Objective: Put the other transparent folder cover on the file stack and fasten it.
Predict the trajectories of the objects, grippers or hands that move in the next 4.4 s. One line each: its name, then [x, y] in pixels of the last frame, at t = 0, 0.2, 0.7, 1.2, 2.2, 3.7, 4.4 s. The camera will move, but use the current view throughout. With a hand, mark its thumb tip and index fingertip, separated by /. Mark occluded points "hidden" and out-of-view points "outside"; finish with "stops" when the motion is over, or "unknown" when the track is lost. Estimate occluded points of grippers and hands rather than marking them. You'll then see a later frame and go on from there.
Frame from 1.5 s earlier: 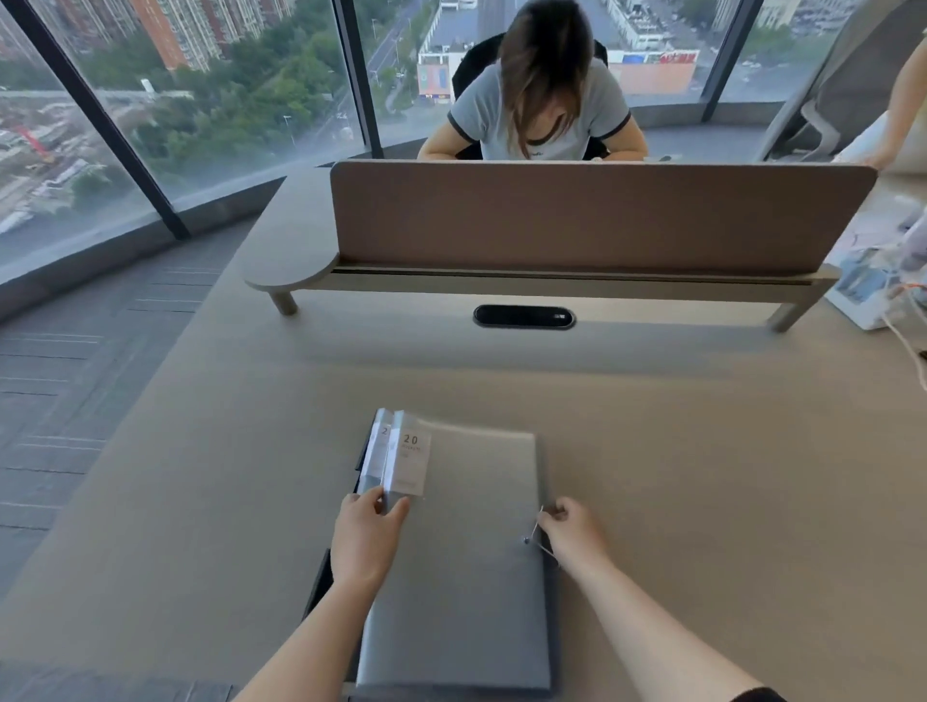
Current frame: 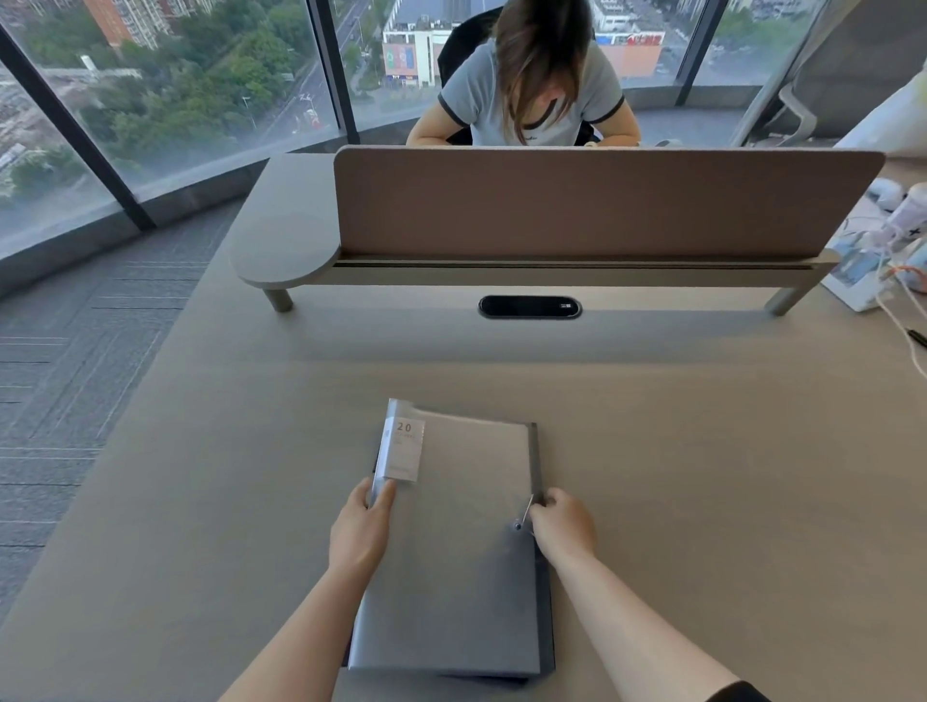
stack of file folders with translucent cover: [453, 538] [452, 540] [445, 539] [459, 538] [459, 502] [255, 447] [251, 446]
left hand: [387, 481]/[387, 482] [382, 482]/[395, 505] [378, 477]/[376, 485] [409, 474]/[407, 503] [402, 453]/[409, 474] [206, 389]/[215, 423] [205, 393]/[212, 417]
right hand: [537, 510]/[529, 517] [543, 528]/[543, 528] [519, 530]/[513, 530] [537, 518]/[537, 525] [529, 469]/[527, 474] [334, 420]/[341, 420] [339, 426]/[346, 436]

